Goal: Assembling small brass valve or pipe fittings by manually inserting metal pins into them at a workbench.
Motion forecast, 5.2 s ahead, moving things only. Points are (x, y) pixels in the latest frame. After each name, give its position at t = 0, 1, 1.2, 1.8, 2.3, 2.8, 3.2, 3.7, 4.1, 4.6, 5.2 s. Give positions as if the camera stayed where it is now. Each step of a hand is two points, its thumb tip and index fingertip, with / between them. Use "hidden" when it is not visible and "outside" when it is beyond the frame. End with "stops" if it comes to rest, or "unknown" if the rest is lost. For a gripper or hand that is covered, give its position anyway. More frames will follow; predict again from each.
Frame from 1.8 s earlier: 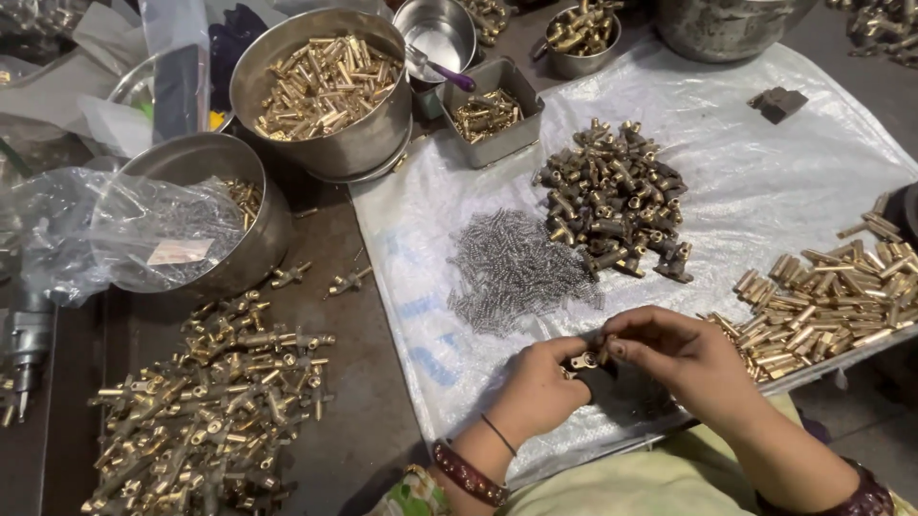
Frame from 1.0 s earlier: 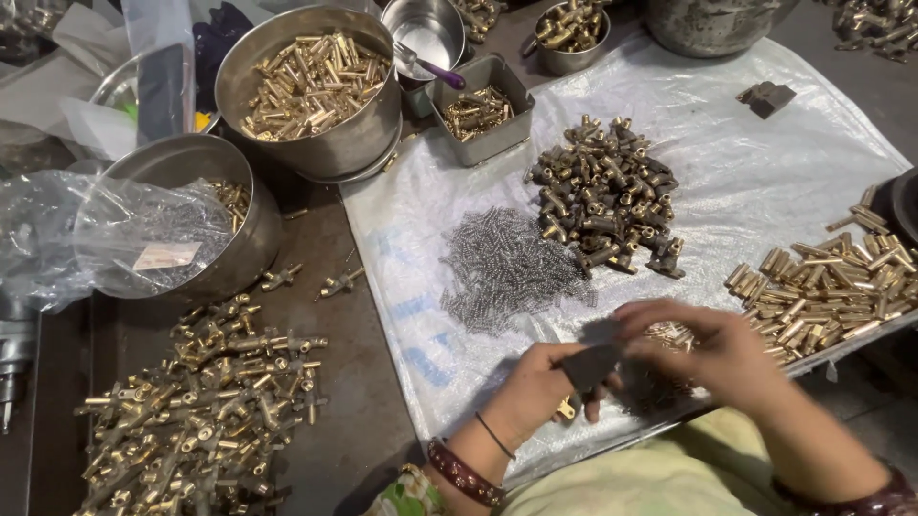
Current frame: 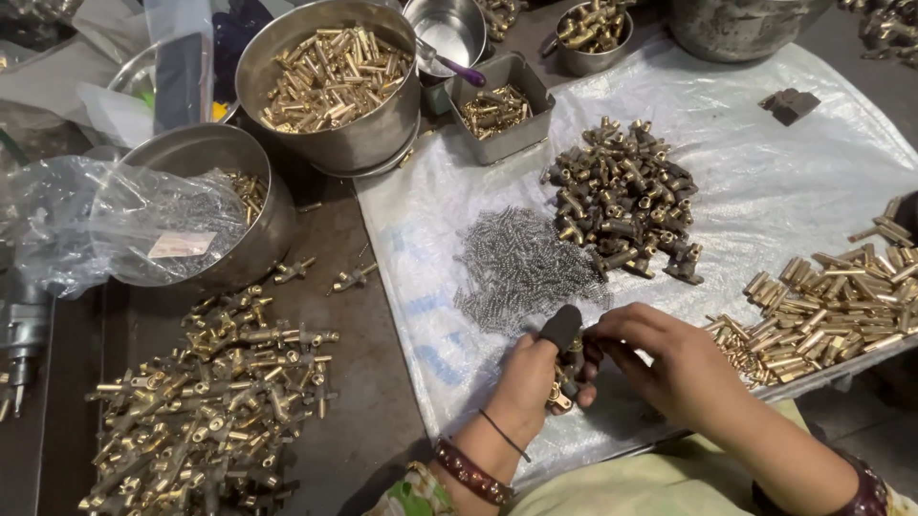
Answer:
brass valve body: (567, 378) (566, 396) hidden hidden hidden hidden hidden hidden hidden (573, 410) (554, 397)
brass valve body: (684, 264) (676, 267) (664, 282) (574, 342) (583, 364) (595, 361) (596, 369) (591, 373) (593, 381) (601, 380) (568, 358)
brass pin: hidden hidden hidden hidden hidden hidden (615, 354) (612, 361) (615, 373) hidden hidden
left hand: (562, 329)/(584, 345) (589, 356)/(601, 354) (602, 366)/(592, 339) (583, 358)/(591, 328) (596, 384)/(611, 355) (615, 379)/(619, 367) (604, 393)/(618, 362) (595, 391)/(613, 353) (621, 398)/(628, 384) (601, 351)/(620, 370) (553, 313)/(585, 352)
right hand: (613, 350)/(599, 332) (670, 289)/(670, 260) (665, 297)/(660, 275) (620, 366)/(615, 340) (624, 361)/(623, 342) (726, 287)/(737, 271) (633, 344)/(624, 330) (627, 350)/(628, 341) (629, 366)/(628, 353) (706, 310)/(705, 296) (661, 344)/(666, 321)

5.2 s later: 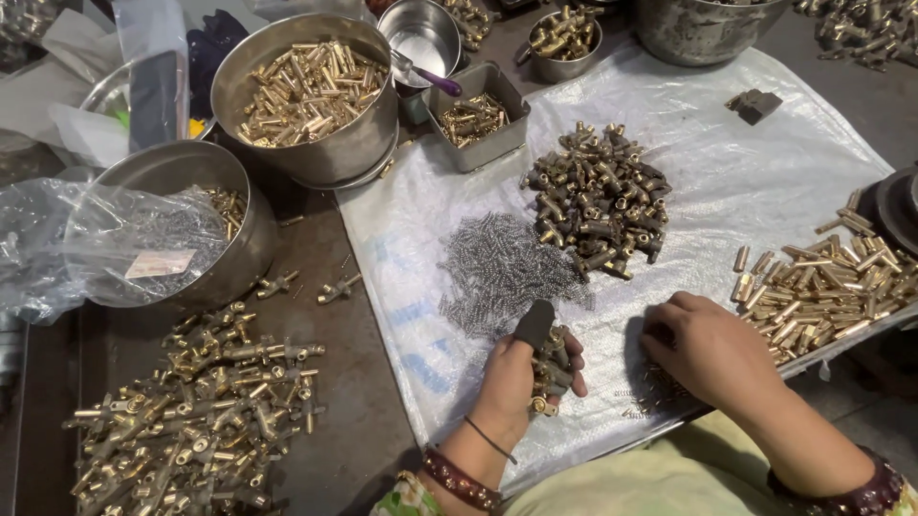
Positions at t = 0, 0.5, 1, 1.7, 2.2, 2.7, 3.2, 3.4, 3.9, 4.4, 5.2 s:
brass valve body: (555, 358) (566, 364) (574, 373) hidden hidden hidden hidden hidden hidden hidden hidden
brass valve body: (614, 267) (614, 267) (614, 267) (631, 265) (582, 358) (581, 356) (582, 354) (585, 356) (592, 356) (580, 372) (567, 362)
left hand: (539, 315)/(572, 352) (552, 323)/(579, 347) (565, 335)/(585, 354) (414, 378)/(414, 317) (595, 380)/(608, 358) (587, 386)/(594, 353) (584, 384)/(600, 354) (586, 383)/(604, 358) (597, 388)/(602, 372) (579, 358)/(599, 362) (561, 315)/(586, 361)
right hand: (645, 341)/(650, 318) (592, 363)/(589, 345) (598, 374)/(597, 359) (638, 270)/(637, 250) (652, 349)/(637, 324) (607, 357)/(601, 343) (732, 259)/(751, 247) (691, 278)/(686, 262) (621, 347)/(610, 328) (678, 325)/(677, 308) (648, 328)/(659, 315)

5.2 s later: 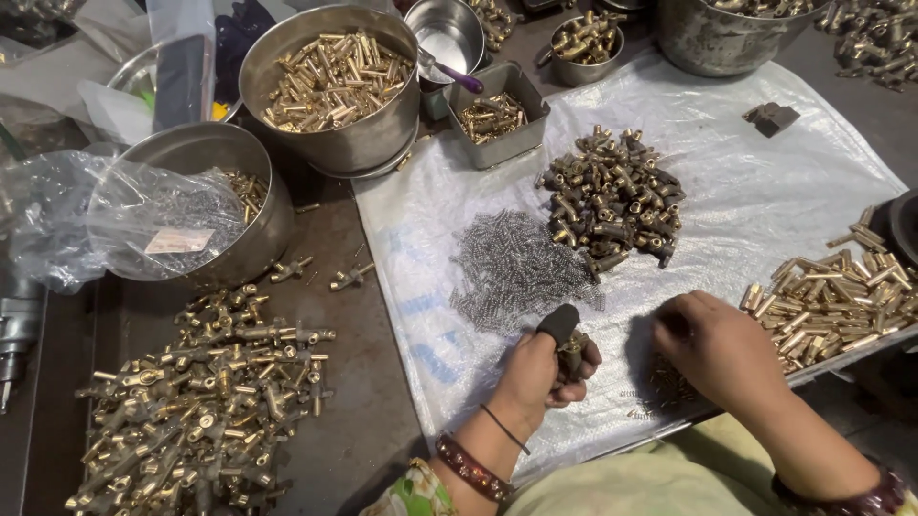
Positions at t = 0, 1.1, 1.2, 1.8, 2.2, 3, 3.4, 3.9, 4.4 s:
brass valve body: (610, 262) (610, 262) (613, 267) (570, 303) (584, 354) (590, 353) (602, 364) (608, 368) (593, 401)
left hand: (566, 313)/(589, 360) (573, 315)/(603, 345) (571, 317)/(593, 335) (574, 350)/(574, 304) (584, 378)/(598, 349) (597, 379)/(615, 358) (611, 391)/(632, 369) (602, 395)/(617, 361) (609, 380)/(619, 388)
right hand: (652, 331)/(664, 320) (614, 345)/(612, 332) (622, 295)/(618, 278) (604, 304)/(606, 290) (605, 313)/(605, 294) (706, 319)/(705, 302) (713, 325)/(725, 304) (640, 350)/(628, 336) (630, 381)/(619, 355)

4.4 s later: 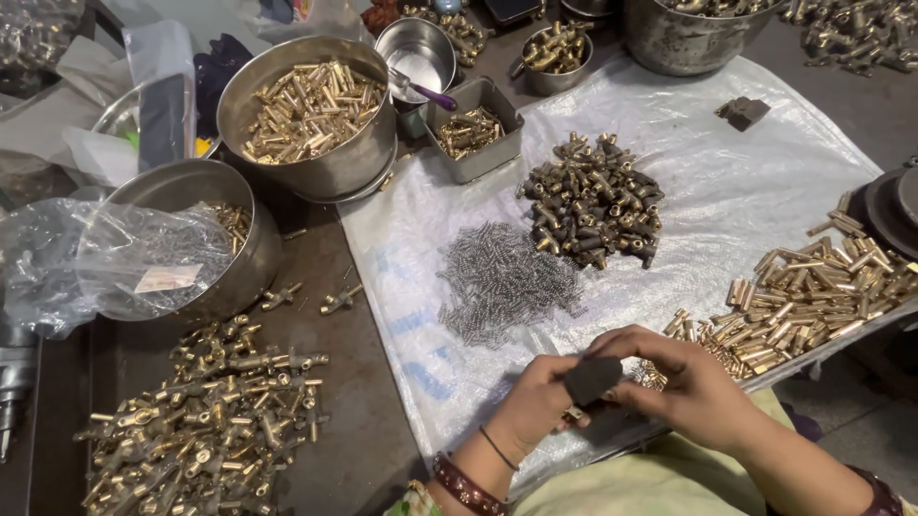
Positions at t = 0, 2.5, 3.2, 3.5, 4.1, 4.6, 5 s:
brass valve body: hidden (562, 381) (562, 365) (555, 361) (571, 370) (568, 347) (579, 361)
left hand: (599, 383)/(610, 390) (565, 330)/(580, 362) (553, 320)/(583, 344) (552, 330)/(566, 333) (581, 385)/(589, 340) (587, 366)/(569, 342) (602, 374)/(605, 355)

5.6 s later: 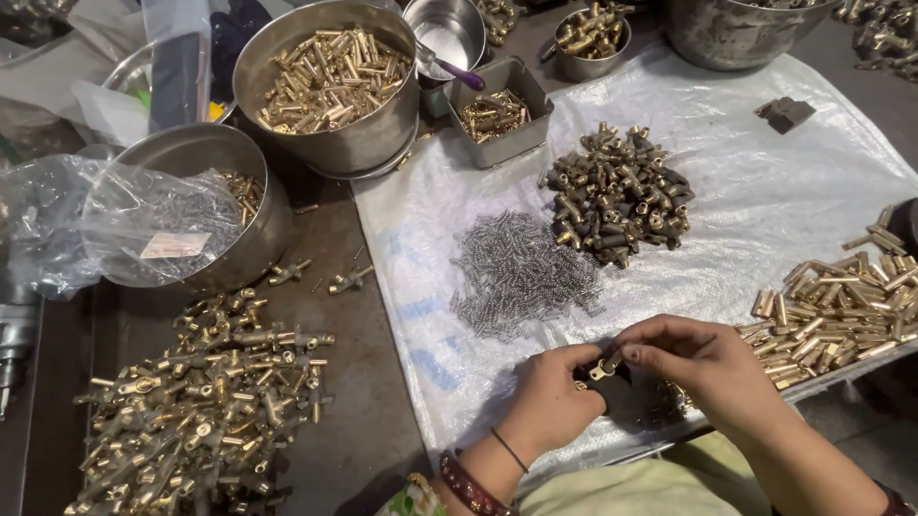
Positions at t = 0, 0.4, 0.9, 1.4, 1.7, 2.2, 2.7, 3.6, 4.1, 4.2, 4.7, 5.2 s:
brass valve body: (601, 370) (584, 410) (573, 392) (561, 377) (568, 377) (574, 386) (574, 398) (576, 399) (577, 399) (574, 394) (576, 405) (578, 416)
brass valve body: hidden hidden hidden hidden hidden hidden (630, 250) (579, 343) (574, 346) (575, 337) (592, 356) (601, 370)
left hand: (600, 394)/(609, 361) (611, 386)/(619, 394) (589, 349)/(606, 367) (561, 317)/(585, 356) (562, 327)/(579, 349) (580, 345)/(593, 354) (593, 354)/(606, 366) (580, 368)/(591, 333) (595, 366)/(607, 337) (587, 361)/(601, 332) (611, 369)/(617, 355) (612, 392)/(626, 368)
right hand: (637, 350)/(623, 341) (633, 378)/(616, 357) (697, 355)/(684, 330) (666, 365)/(660, 341) (600, 370)/(597, 351) (611, 377)/(609, 356) (626, 252)/(641, 239) (613, 335)/(604, 312) (716, 298)/(727, 282) (751, 298)/(779, 283) (747, 304)/(764, 287) (641, 357)/(629, 340)

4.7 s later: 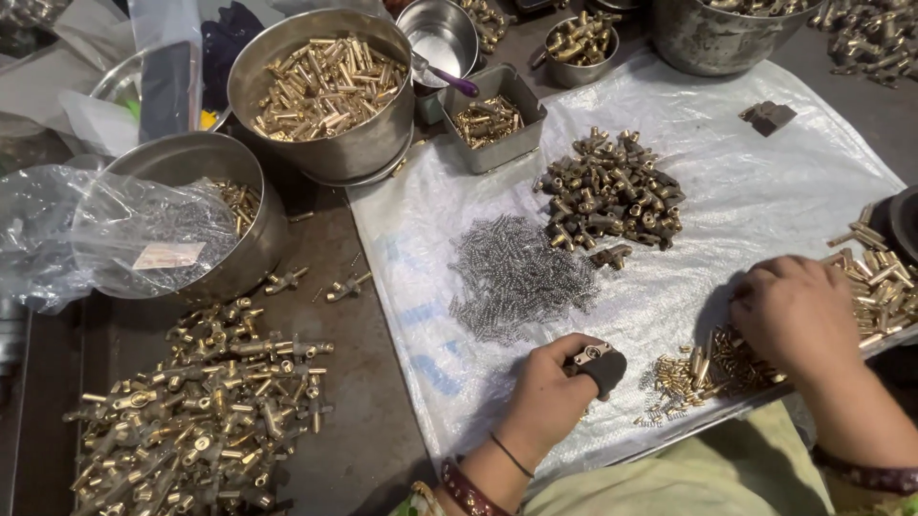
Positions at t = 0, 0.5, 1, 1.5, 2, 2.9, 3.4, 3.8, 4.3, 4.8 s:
brass valve body: (575, 404) (578, 416) (580, 427) (559, 408) (560, 404) (560, 414) hidden hidden hidden hidden
brass valve body: (590, 355) (599, 370) (607, 396) (570, 368) (569, 365) (580, 381) hidden hidden hidden hidden
brass valve body: (611, 257) (611, 257) (611, 257) (611, 257) (611, 257) (611, 257) (611, 257) (611, 257) (563, 304) (565, 348)
left hand: (609, 368)/(615, 354) (611, 391)/(623, 367) (611, 370)/(630, 382) (566, 322)/(591, 360) (562, 316)/(590, 348) (575, 345)/(594, 361) (373, 344)/(367, 316) (299, 352)/(283, 304) (582, 363)/(562, 303) (581, 374)/(580, 332)
right hand: (739, 301)/(755, 284) (638, 356)/(626, 339) (655, 369)/(640, 348) (671, 367)/(654, 343) (628, 347)/(629, 325) (604, 372)/(602, 359) (660, 353)/(659, 335) (646, 317)/(645, 299) (598, 284)/(594, 267) (608, 280)/(603, 262)

